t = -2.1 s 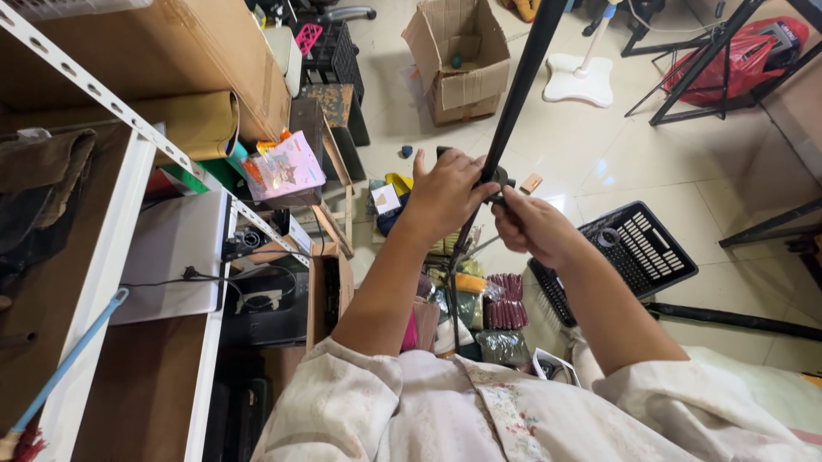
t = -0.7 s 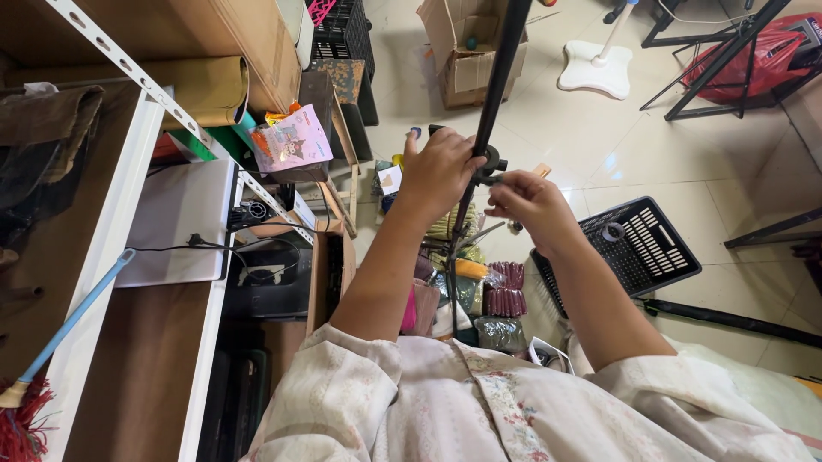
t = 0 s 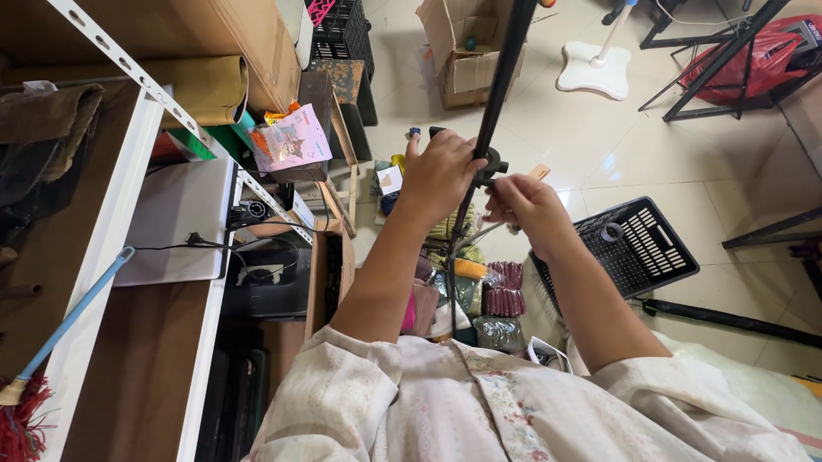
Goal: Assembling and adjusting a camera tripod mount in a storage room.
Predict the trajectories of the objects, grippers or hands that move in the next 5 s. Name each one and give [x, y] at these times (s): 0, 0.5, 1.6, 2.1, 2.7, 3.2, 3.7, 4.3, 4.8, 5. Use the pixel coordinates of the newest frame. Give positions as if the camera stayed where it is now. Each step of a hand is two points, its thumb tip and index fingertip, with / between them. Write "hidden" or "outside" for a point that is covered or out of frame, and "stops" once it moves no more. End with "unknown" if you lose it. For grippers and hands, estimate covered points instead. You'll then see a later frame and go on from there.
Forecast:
black phone holder clamp: [488, 163] [486, 159] [474, 156] [467, 155] [456, 157] [446, 158] [447, 163] [432, 174] [381, 183] [356, 184]
black tripod stand: [477, 169] [474, 167] [460, 164] [455, 165] [444, 167] [436, 170] [436, 171] [420, 180] [362, 192] [336, 194]
left hand: [484, 160]/[478, 143] [486, 163]/[474, 138] [483, 164]/[461, 154] [477, 159]/[453, 155] [467, 161]/[444, 157] [457, 164]/[438, 158] [459, 168]/[436, 162] [434, 174]/[406, 155] [367, 182]/[352, 173] [343, 186]/[331, 180]
right hand: [503, 183]/[493, 192] [497, 185]/[485, 190] [493, 179]/[480, 189] [478, 184]/[476, 181] [470, 186]/[468, 184] [456, 195]/[462, 189] [449, 192]/[470, 147] [435, 186]/[428, 162] [371, 199]/[368, 181] [348, 200]/[344, 182]

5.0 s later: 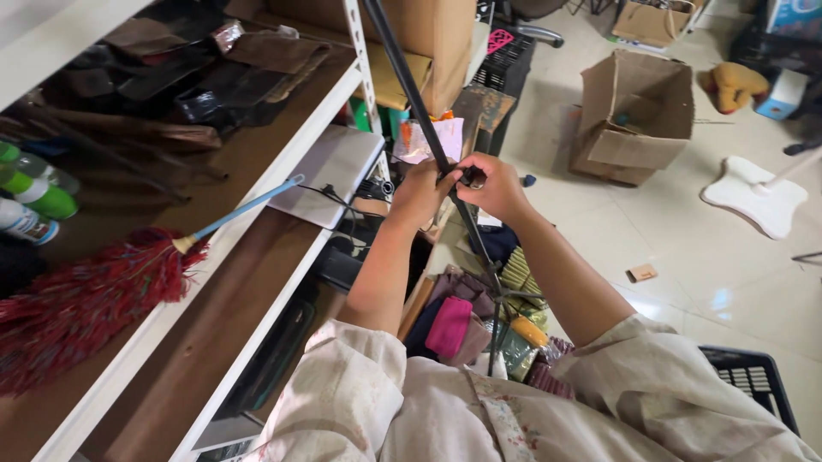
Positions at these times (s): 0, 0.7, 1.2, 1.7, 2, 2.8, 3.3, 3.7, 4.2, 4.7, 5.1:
black phone holder clamp: [471, 177] [466, 147] [475, 150] [420, 201] [373, 263] [351, 300] [357, 281] [358, 283] [343, 294] [343, 301] [316, 347]
black tripod stand: [450, 180] [400, 186] [420, 162] [423, 192] stops
left hand: [460, 174]/[451, 167] [404, 183]/[388, 176] [419, 155]/[406, 150] [434, 238]/[427, 209] [392, 272]/[387, 256] [373, 302]/[354, 289] [380, 299]/[333, 275] [380, 301]/[334, 274] [367, 303]/[310, 276] [363, 313]/[365, 295] [330, 348]/[337, 327]
right hand: [459, 188]/[461, 172] [471, 162]/[474, 155] [490, 170]/[494, 163] [455, 229]/[459, 194] [405, 274]/[401, 245] [374, 318]/[374, 299] [383, 304]/[389, 284] [386, 300]/[388, 283] [380, 297]/[384, 276] [370, 328]/[377, 297] [210, 336]/[160, 288]

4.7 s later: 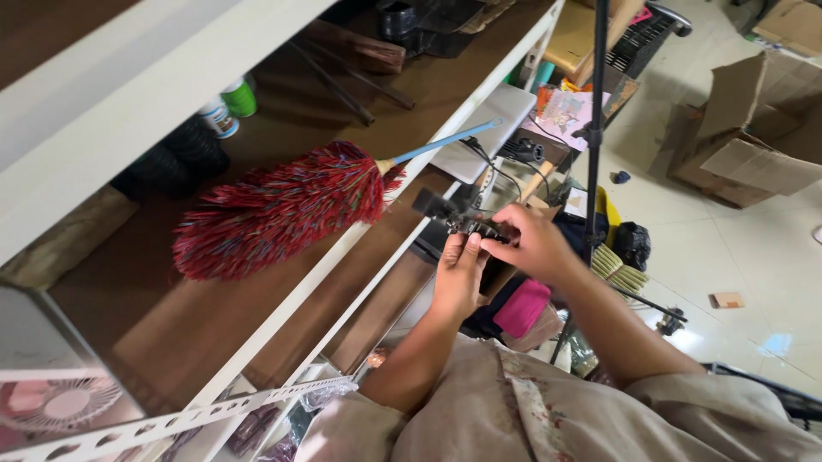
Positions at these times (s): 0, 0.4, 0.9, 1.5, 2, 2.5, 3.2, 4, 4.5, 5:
black phone holder clamp: [460, 219] [424, 256] [430, 250] [477, 258] [511, 264] [488, 261] [485, 243] [447, 251] [468, 229] [475, 219]
red duster with blue handle: [293, 208] [293, 208] [446, 157] [532, 245] [590, 210] [513, 205] [569, 170] [287, 216] stops
left hand: [474, 237]/[478, 222] [438, 260]/[447, 243] [446, 256]/[454, 235] [513, 264]/[523, 251] [505, 263]/[523, 257] [483, 263]/[488, 255] [465, 267]/[471, 244] [446, 256]/[451, 252] [464, 253]/[474, 250] [462, 237]/[478, 234]
right hand: [486, 249]/[497, 223] [355, 211]/[328, 151] [491, 222]/[501, 180] [580, 279]/[574, 248] [591, 261]/[593, 230] [562, 256]/[559, 226] [585, 223]/[596, 192] [362, 229]/[330, 165] [477, 269]/[464, 229] [498, 235]/[491, 221]

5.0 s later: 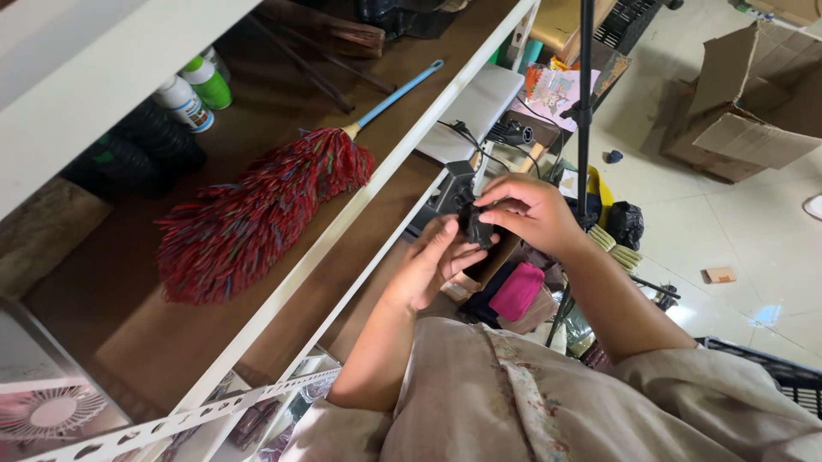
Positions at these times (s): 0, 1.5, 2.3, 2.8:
black phone holder clamp: [462, 205] [421, 199] [423, 205] [425, 207]
left hand: [450, 224]/[467, 220] [440, 212]/[430, 189] [419, 208]/[422, 194] [421, 206]/[428, 194]
right hand: [486, 220]/[479, 206] [475, 226]/[478, 213] [462, 218]/[466, 190] [465, 221]/[469, 200]

